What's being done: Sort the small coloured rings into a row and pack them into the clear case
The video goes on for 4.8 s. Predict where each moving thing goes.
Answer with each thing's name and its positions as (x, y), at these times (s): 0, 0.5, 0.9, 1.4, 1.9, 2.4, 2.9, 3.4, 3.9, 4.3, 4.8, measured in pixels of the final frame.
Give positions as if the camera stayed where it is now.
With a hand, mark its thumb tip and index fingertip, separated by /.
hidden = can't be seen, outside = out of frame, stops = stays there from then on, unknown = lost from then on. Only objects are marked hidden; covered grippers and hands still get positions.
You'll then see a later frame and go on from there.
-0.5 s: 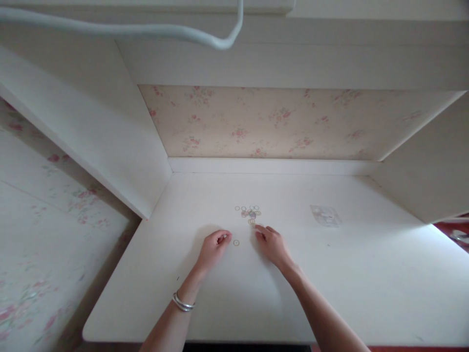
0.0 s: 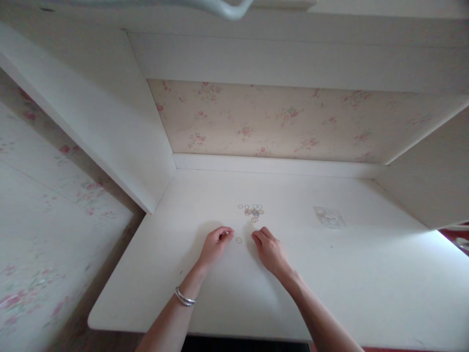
small yellow ring: (254, 232) (239, 239) (239, 240) (239, 240) (239, 240) (239, 240) hidden hidden hidden hidden hidden
small yellow ring: hidden hidden hidden (254, 217) (255, 219) (243, 228) (241, 239) (240, 239) (240, 239) (240, 239) hidden
small yellow ring: (262, 211) (262, 211) (262, 211) (262, 211) (262, 211) (262, 211) (262, 211) (262, 211) (263, 213) (259, 220) (240, 240)
left hand: (233, 232)/(234, 234) (232, 231)/(234, 233) (233, 231)/(233, 233) (250, 228)/(252, 229) (256, 222)/(256, 224) (242, 227)/(243, 229) (240, 241)/(242, 243) (233, 235)/(235, 237) (235, 238)/(239, 240) (236, 238)/(240, 240) (234, 235)/(237, 236)
right hand: (256, 237)/(252, 239) (243, 243)/(238, 244) (247, 242)/(242, 244) (272, 239)/(267, 240) (272, 240)/(265, 242) (270, 241)/(264, 244) (269, 241)/(263, 243) (267, 236)/(261, 236) (264, 217)/(261, 216) (263, 222)/(259, 222) (243, 243)/(238, 244)

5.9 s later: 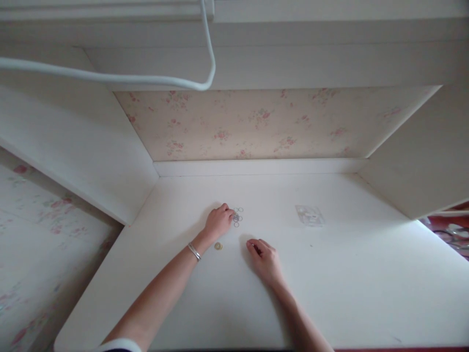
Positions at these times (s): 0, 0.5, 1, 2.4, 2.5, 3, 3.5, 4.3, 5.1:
small yellow ring: hidden (233, 211) (233, 212) (217, 244) stops
small pink ring: (237, 224) (237, 224) (237, 224) (237, 224) (237, 224) (237, 224) (236, 225) (226, 245) (227, 245)
left hand: (233, 215)/(235, 215) (232, 215)/(233, 217) (234, 216)/(234, 218) (212, 246)/(217, 244) (209, 242)/(213, 241) (206, 239)/(210, 240) (207, 240)/(211, 241) (207, 240)/(211, 241) (215, 224)/(218, 225)
right hand: (250, 243)/(246, 245) (250, 244)/(246, 246) (250, 244)/(246, 245) (246, 248)/(243, 250) (245, 249)/(242, 251) (237, 234)/(234, 230) (236, 226)/(235, 229) (227, 248)/(224, 249) (251, 243)/(248, 245)

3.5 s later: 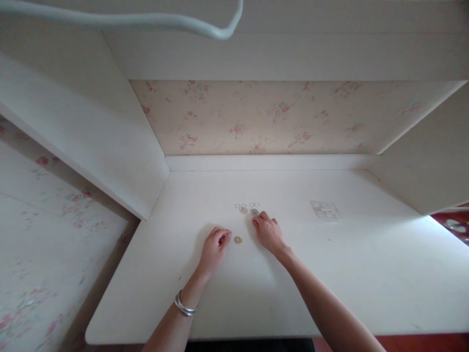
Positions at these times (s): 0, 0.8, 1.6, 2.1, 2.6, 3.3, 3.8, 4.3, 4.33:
small pink ring: (254, 220) (246, 239) stops
small yellow ring: (237, 205) (237, 205) (237, 205) (237, 207) (240, 236) (239, 238) (239, 239) hidden hidden
left hand: (230, 234)/(233, 235) (230, 234)/(233, 235) (235, 219)/(237, 219) (237, 211)/(237, 210) (239, 232)/(241, 235) (246, 240)/(249, 240) (226, 231)/(227, 233) stops
right hand: (255, 220)/(253, 224) (249, 242)/(245, 243) (273, 238)/(269, 239) (277, 236)/(271, 237) (276, 237)/(271, 238) (276, 237)/(270, 238) (264, 230)/(258, 229) (247, 213)/(246, 216) (247, 213)/(246, 216)

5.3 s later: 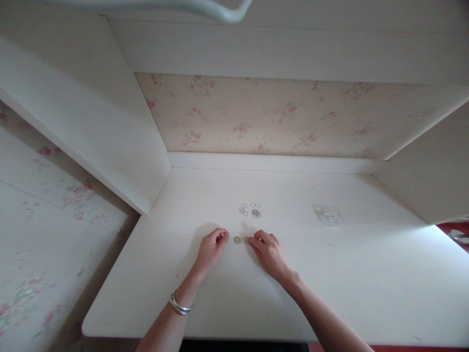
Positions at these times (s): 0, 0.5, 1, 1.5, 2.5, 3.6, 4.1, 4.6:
small pink ring: (245, 214) (245, 214) (245, 214) (247, 213) (247, 238) (246, 239) (246, 239) hidden
small pink ring: (241, 210) (241, 210) (241, 210) (241, 210) (241, 210) (241, 210) (243, 212) (247, 229)
left hand: (228, 233)/(229, 236) (228, 234)/(229, 236) (235, 228)/(236, 231) (247, 216)/(248, 215) (247, 237)/(248, 240) (224, 228)/(224, 229) stops
right hand: (253, 242)/(247, 242) (253, 245)/(245, 241) (268, 245)/(262, 246) (267, 242)/(262, 244) (266, 244)/(260, 245) (251, 223)/(246, 222) (245, 214)/(244, 220) (250, 230)/(246, 231)

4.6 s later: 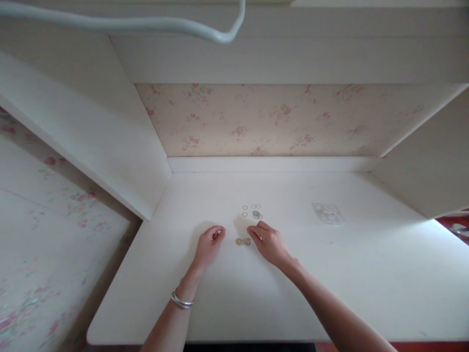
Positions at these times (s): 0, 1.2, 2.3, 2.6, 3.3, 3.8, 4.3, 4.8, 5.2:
small pink ring: (248, 230) (249, 241) hidden hidden hidden hidden hidden hidden hidden
small pink ring: (245, 214) (245, 214) (251, 241) (251, 240) (249, 241) hidden hidden hidden hidden
left hand: (224, 230)/(225, 232) (235, 228)/(236, 229) (250, 238)/(252, 241) (251, 242)/(252, 244) (218, 231)/(217, 231) (219, 233)/(219, 233) stops
right hand: (251, 231)/(247, 232) (275, 244)/(269, 243) (277, 242)/(270, 243) (277, 242)/(270, 243) (273, 244)/(268, 246) (263, 225)/(259, 220) (261, 217)/(258, 217) (263, 220)/(261, 220) (266, 222)/(262, 224)

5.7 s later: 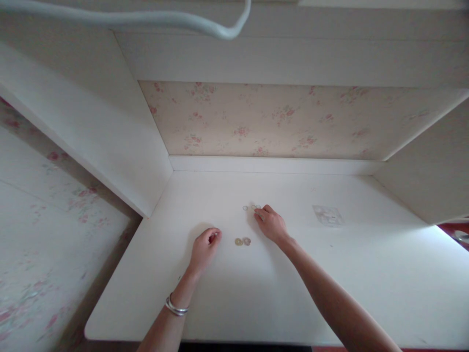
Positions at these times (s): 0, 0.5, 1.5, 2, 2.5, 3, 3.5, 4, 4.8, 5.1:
small blue-grey ring: (245, 208) (247, 215) (255, 242) stops
small blue-grey ring: hidden hidden (257, 214) (257, 214) (253, 215) (248, 217) (256, 239) stops
small blue-grey ring: hidden hidden hidden hidden (253, 215) (250, 218) (253, 222) (253, 222) (251, 223) (255, 227)
left hand: (220, 234)/(221, 234) (220, 233)/(221, 233) (222, 232)/(221, 232) (255, 218)/(256, 219) (253, 218)/(253, 219) (251, 215)/(250, 219) (260, 240)/(259, 242) (257, 240)/(257, 241) (225, 233)/(226, 234) (226, 235)/(227, 236)
right hand: (257, 215)/(254, 213) (249, 215)/(248, 219) (262, 244)/(257, 244) (272, 236)/(267, 236) (272, 236)/(268, 238) (271, 236)/(266, 238) (272, 237)/(266, 238) (272, 236)/(266, 238) (254, 226)/(251, 229) (259, 228)/(257, 233)

